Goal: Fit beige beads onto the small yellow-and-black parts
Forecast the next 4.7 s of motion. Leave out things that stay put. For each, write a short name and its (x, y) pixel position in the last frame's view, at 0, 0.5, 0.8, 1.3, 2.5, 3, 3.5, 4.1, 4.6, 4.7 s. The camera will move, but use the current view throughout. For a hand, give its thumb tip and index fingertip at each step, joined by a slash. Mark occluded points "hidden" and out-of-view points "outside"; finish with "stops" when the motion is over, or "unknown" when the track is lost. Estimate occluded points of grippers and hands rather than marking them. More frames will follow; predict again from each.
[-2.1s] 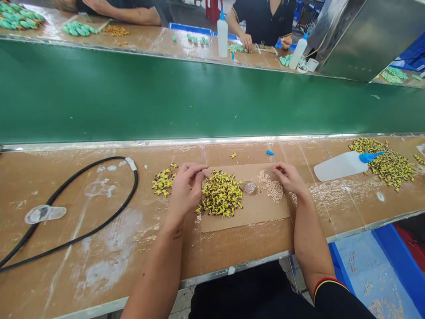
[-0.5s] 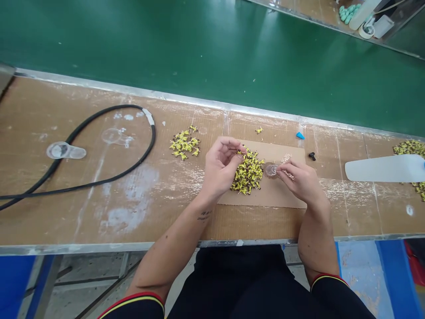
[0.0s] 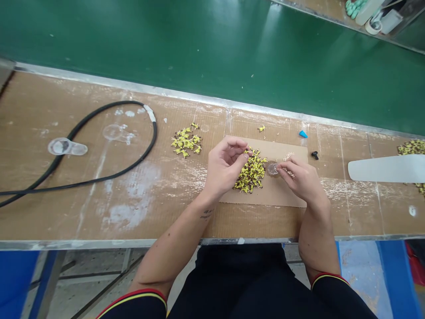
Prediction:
small yellow-and-black part: (247, 151) (246, 151) (254, 156) (273, 173) (272, 174) (271, 174) (268, 168) (186, 134) hidden hidden
tiny beige bead: (276, 167) (277, 167) (284, 170) (284, 174) (273, 172) hidden hidden hidden hidden hidden
left hand: (251, 156)/(245, 149) (254, 156)/(246, 148) (260, 161)/(253, 154) (279, 174)/(274, 169) (274, 175)/(275, 172) (266, 176)/(269, 153) (258, 165)/(265, 164) (183, 136)/(184, 138) (221, 160)/(232, 154) (222, 160)/(235, 154)
right hand: (279, 168)/(276, 170) (279, 168)/(277, 171) (287, 169)/(285, 171) (286, 173)/(285, 175) (275, 173)/(274, 176) (273, 174)/(272, 176) (280, 178)/(279, 168) (308, 156)/(308, 155) (290, 163)/(287, 162) (289, 163)/(285, 161)

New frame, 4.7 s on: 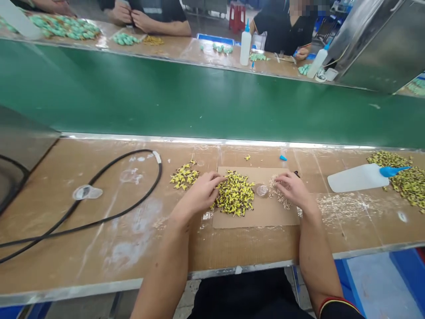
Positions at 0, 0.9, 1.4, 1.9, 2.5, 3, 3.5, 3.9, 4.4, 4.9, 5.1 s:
left hand: (217, 189)/(228, 182) (219, 184)/(219, 184) (228, 181)/(226, 184) (249, 199)/(249, 205) stops
right hand: (276, 184)/(274, 183) (272, 183)/(269, 185) (279, 176)/(276, 180) (252, 206)/(248, 207) (255, 197)/(251, 198) stops

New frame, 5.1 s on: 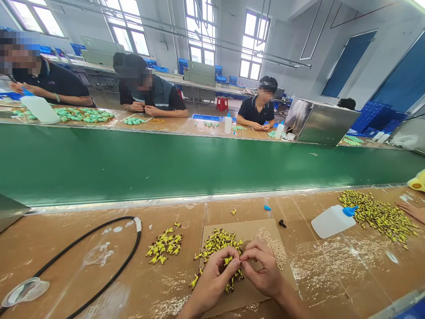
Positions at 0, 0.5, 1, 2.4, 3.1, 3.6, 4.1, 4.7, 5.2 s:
small yellow-and-black part: (240, 259) (241, 262) (241, 262) (241, 262) (222, 239) (222, 240) (224, 239) (227, 242) (235, 247)
left hand: (240, 258)/(238, 267) (240, 262)/(239, 270) (242, 262)/(239, 271) (240, 259)/(238, 269) (224, 239)/(224, 238) (226, 239)/(223, 237) (228, 241)/(224, 239) (231, 247)/(227, 242) (238, 249)/(238, 244)
right hand: (244, 260)/(241, 264) (246, 263)/(243, 267) (244, 265)/(242, 270) (244, 262)/(242, 266) (262, 247)/(261, 253) (259, 248)/(258, 254) (259, 248)/(258, 254) (261, 246)/(259, 251) (256, 253)/(255, 256)

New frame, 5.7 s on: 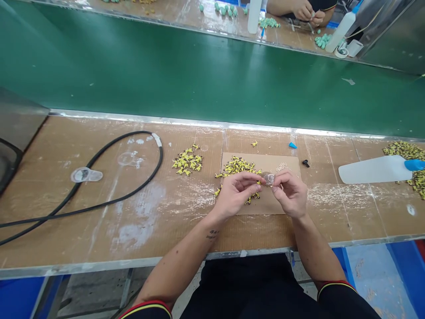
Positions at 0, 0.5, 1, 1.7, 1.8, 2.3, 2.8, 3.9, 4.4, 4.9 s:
small yellow-and-black part: (259, 183) (264, 188) (264, 187) (265, 188) (264, 188) (222, 159) hidden hidden hidden hidden
left hand: (265, 187)/(262, 182) (267, 190)/(262, 185) (268, 190)/(264, 185) (261, 190)/(269, 192) (261, 191)/(269, 193) (222, 164)/(224, 159) (176, 152)/(177, 149) (210, 185)/(209, 189) unknown
right hand: (272, 186)/(273, 190) (268, 189)/(269, 191) (266, 188)/(267, 190) (262, 189)/(266, 193) (262, 190)/(266, 193) (295, 176)/(294, 170) (300, 169)/(300, 169) (284, 180)/(282, 183) (279, 174)/(284, 177) (284, 177)/(284, 177)

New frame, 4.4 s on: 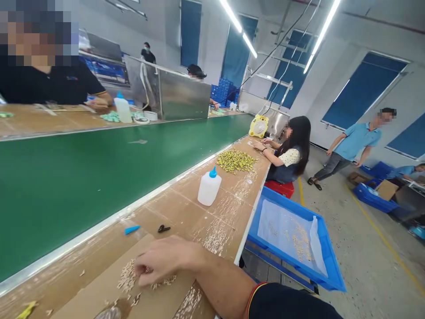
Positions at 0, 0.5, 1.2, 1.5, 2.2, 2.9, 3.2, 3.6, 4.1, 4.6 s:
tiny beige bead: hidden hidden (114, 301) outside outside hidden hidden hidden outside (119, 312)
right hand: (132, 289)/(144, 281) (148, 277)/(148, 277) (114, 303)/(118, 303) outside outside outside outside outside outside (121, 308)/(123, 313)

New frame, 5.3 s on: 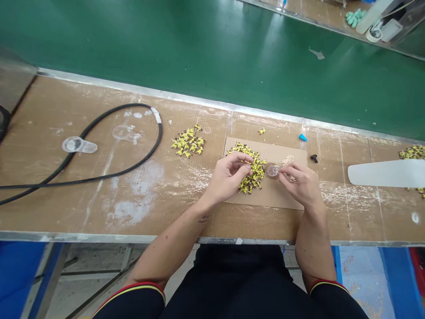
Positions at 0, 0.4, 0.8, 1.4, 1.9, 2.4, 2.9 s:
small yellow-and-black part: (251, 165) (268, 180) stops
tiny beige bead: (278, 172) (276, 183) (273, 182) (271, 180) hidden hidden hidden
left hand: (252, 168)/(253, 164) (271, 183)/(269, 180) (269, 183)/(273, 181) (266, 182)/(272, 180) (264, 183)/(270, 184) stops
right hand: (281, 171)/(278, 174) (279, 183)/(279, 187) (273, 183)/(274, 187) (272, 182)/(273, 187) (271, 184)/(273, 189) (270, 184)/(272, 188) (268, 183)/(270, 187)

